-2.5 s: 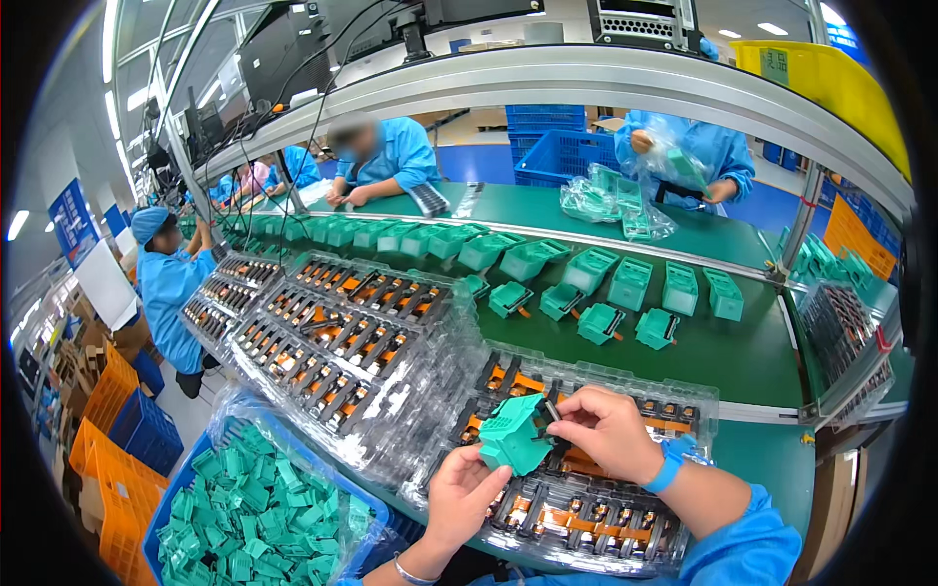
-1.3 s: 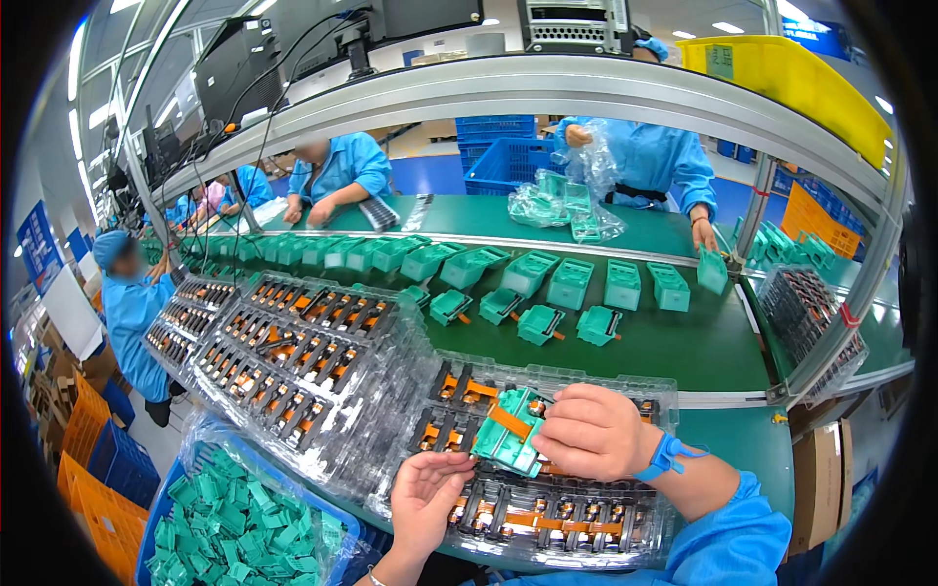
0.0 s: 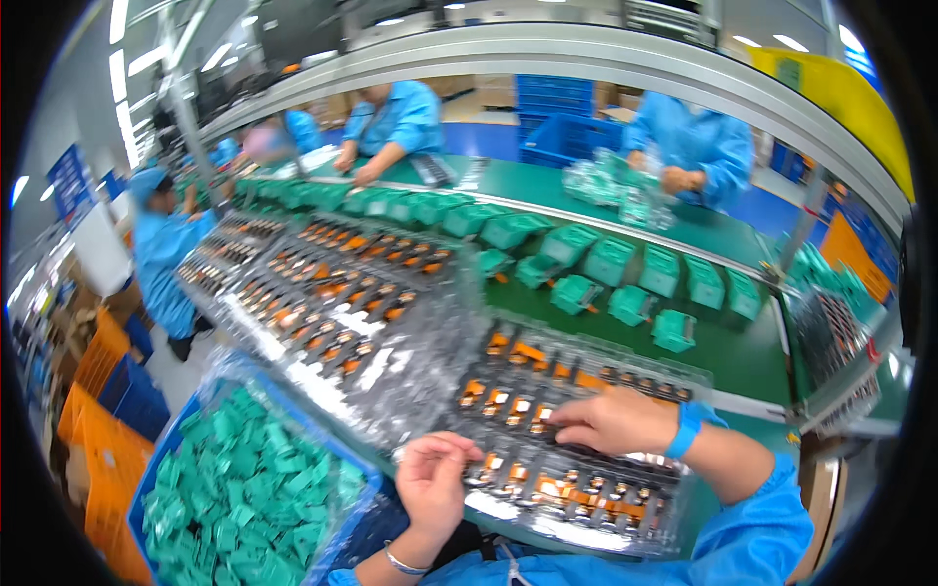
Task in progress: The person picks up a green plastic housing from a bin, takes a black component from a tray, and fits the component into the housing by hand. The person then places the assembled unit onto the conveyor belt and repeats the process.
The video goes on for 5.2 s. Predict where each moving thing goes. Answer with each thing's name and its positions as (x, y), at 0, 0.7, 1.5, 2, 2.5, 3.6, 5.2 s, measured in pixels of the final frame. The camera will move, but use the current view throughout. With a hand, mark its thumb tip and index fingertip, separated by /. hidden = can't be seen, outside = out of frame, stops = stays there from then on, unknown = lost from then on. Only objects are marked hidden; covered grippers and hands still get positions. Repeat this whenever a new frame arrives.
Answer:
black component with orange ribbon: hidden (566, 407) (573, 383) stops
left hand: (458, 452)/(448, 448) (310, 482)/(307, 469) (357, 480)/(348, 467) (363, 478)/(360, 471) (342, 501)/(355, 475) (340, 479)/(311, 441) (519, 402)/(516, 376)
right hand: (564, 439)/(557, 422) (569, 406)/(573, 394) (581, 390)/(585, 376) (578, 395)/(584, 379) (579, 389)/(585, 381) (578, 389)/(587, 379) (573, 390)/(570, 389)

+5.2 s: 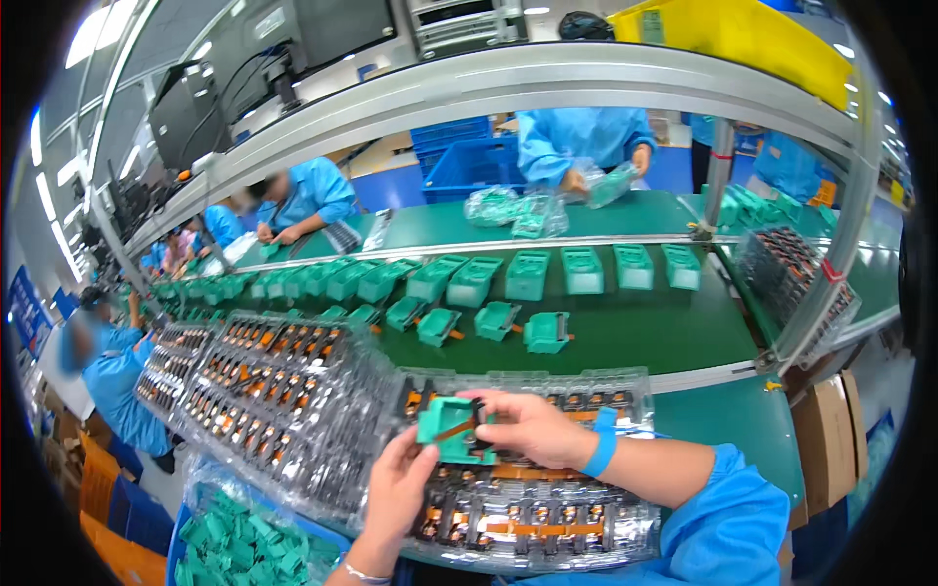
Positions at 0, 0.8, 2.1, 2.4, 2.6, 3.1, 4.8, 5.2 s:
green plastic housing: (451, 429) (440, 433) (515, 321) (602, 329) (592, 328) (588, 323) (542, 325) (542, 325)
black component with orange ribbon: (478, 422) (484, 417) (546, 313) (619, 325) (609, 323) (605, 320) (559, 321) (559, 321)
black component with orange ribbon: hidden hidden hidden hidden hidden hidden (538, 456) (460, 422)
left hand: (434, 454)/(427, 430) (440, 463)/(420, 450) (381, 504)/(360, 487) unknown
right hand: (479, 432)/(476, 431) (487, 428)/(493, 413) (547, 328)/(558, 323) (612, 325)/(620, 327) (603, 326)/(610, 326) (604, 310)/(612, 312) (541, 478)/(542, 463) (461, 441)/(449, 439)

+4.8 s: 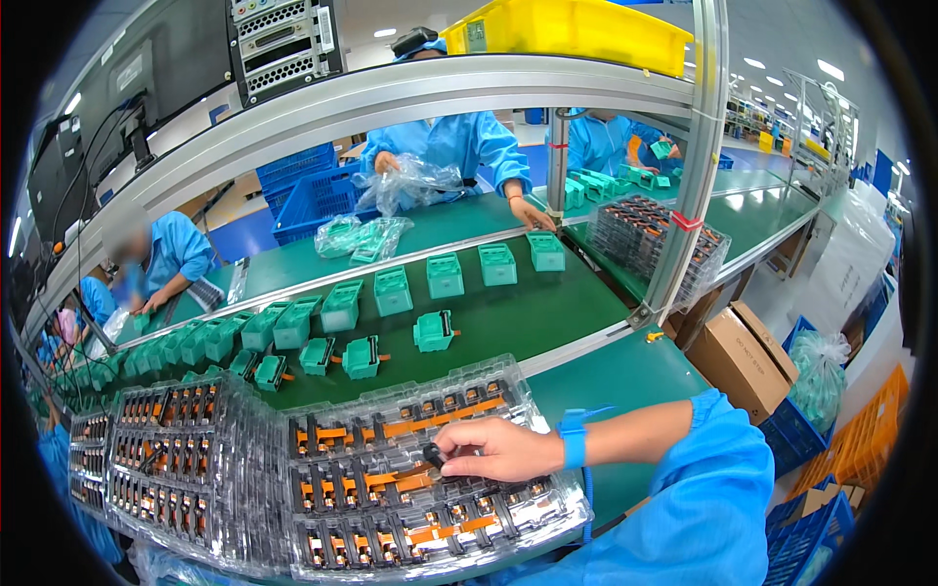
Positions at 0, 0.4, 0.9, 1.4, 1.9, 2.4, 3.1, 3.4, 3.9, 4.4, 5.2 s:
green plastic housing: hidden (324, 544) (323, 490) (337, 489) (344, 485) (353, 485) (351, 452) (407, 378) (459, 335) (397, 357) (397, 357)
black component with orange ribbon: (435, 456) (335, 443) (327, 447) (329, 460) (336, 456) (359, 462) (369, 431) (425, 366) (474, 325) (410, 348) (410, 348)
right hand: (446, 475)/(443, 461) (353, 456)/(343, 457) (347, 450)/(346, 452) (368, 476)/(359, 458) (375, 469)/(368, 453) (383, 471)/(380, 457) (407, 444)/(393, 432) (449, 372)/(444, 364) (473, 326)/(480, 324) (496, 460)/(480, 456) (445, 537)/(433, 531)

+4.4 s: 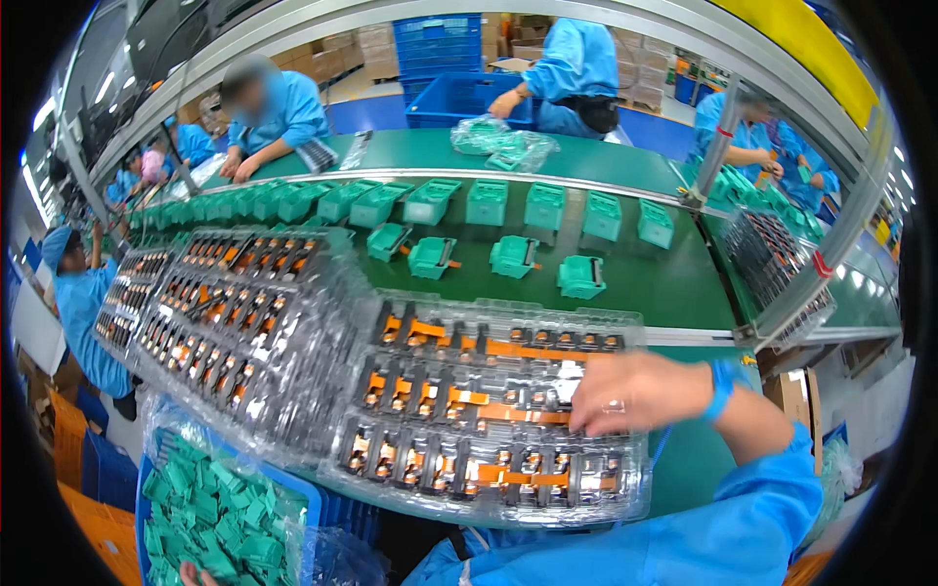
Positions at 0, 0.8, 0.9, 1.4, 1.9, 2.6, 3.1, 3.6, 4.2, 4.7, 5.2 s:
green plastic housing: hidden (354, 466) (363, 425) (434, 410) (411, 390) (428, 408) (435, 415) (438, 419) (535, 347) (618, 287) (616, 287)
black component with orange ribbon: hidden (503, 503) (460, 510) (454, 380) (494, 341) (458, 377) (459, 390) (458, 396) (563, 332) (634, 284) (632, 285)
left hand: (196, 567)/(187, 561) (337, 483)/(302, 434) (357, 448)/(314, 405) (391, 423)/(374, 391) (393, 420)/(373, 394) (417, 436)/(389, 405) (425, 443)/(397, 410) (423, 444)/(397, 410) (349, 495)/(319, 475) outside/(227, 585) outside/(244, 583)
right hand: (599, 431)/(586, 420) (524, 505)/(513, 493) (480, 512)/(473, 501) (460, 389)/(456, 382) (493, 359)/(499, 343) (472, 396)/(474, 376) (469, 402)/(469, 386) (468, 414)/(466, 397) (578, 358)/(575, 348) (631, 284)/(639, 284) (632, 271)/(639, 265)

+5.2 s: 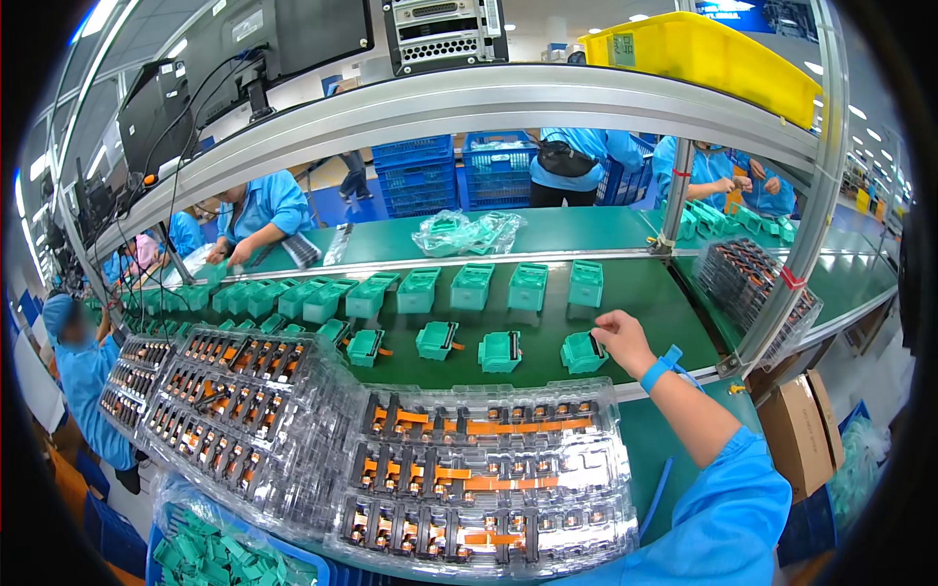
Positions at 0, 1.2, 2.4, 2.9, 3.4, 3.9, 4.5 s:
green plastic housing: (582, 352) (502, 360) stops
black component with orange ribbon: (598, 346) (518, 353) stops
green plastic housing: hidden (409, 504) (408, 459) (427, 470) (432, 477) (431, 473) (489, 407)
black component with orange ribbon: hidden hidden (470, 433) (459, 446) (456, 452) (455, 455) (524, 393)
left hand: outside (393, 511)/(388, 475) (385, 486)/(380, 475) (413, 497)/(399, 480) (421, 504)/(404, 486) (420, 505)/(399, 482) (385, 545)/(364, 532)
right hand: (595, 333)/(603, 326) (537, 516)/(535, 505) (478, 440)/(480, 427) (470, 457)/(473, 445) (465, 461)/(463, 451) (465, 465)/(460, 453) (537, 402)/(535, 392)

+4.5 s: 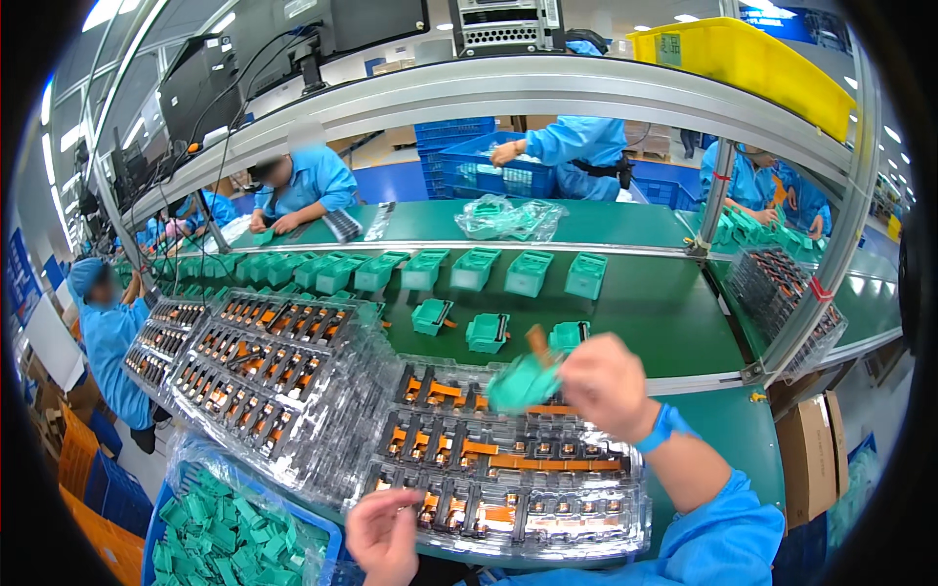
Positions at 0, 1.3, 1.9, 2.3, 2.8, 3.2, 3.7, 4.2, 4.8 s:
green plastic housing: (525, 382) (591, 338) stops
black component with orange ribbon: (560, 372) (607, 334) stops
green plastic housing: hidden hidden (330, 534) (423, 478) (472, 483) (447, 428) (439, 438) (450, 449) (452, 453)
black component with orange ribbon: hidden hidden (521, 502) (472, 441) (473, 458) (477, 421) (489, 413) (474, 422) (475, 432)
left hand: (404, 512)/(386, 497) outside (353, 571)/(333, 563) (441, 512)/(425, 506) (457, 511)/(455, 498) (439, 459)/(434, 440) (419, 465)/(407, 455) (435, 472)/(418, 457) (441, 479)/(424, 462)
right hand: (571, 382)/(571, 371) (574, 443)/(570, 434) (533, 505)/(519, 500) (476, 453)/(469, 448) (478, 454)/(472, 460) (485, 420)/(474, 421) (496, 426)/(500, 413) (487, 433)/(490, 424) (486, 442)/(487, 430)

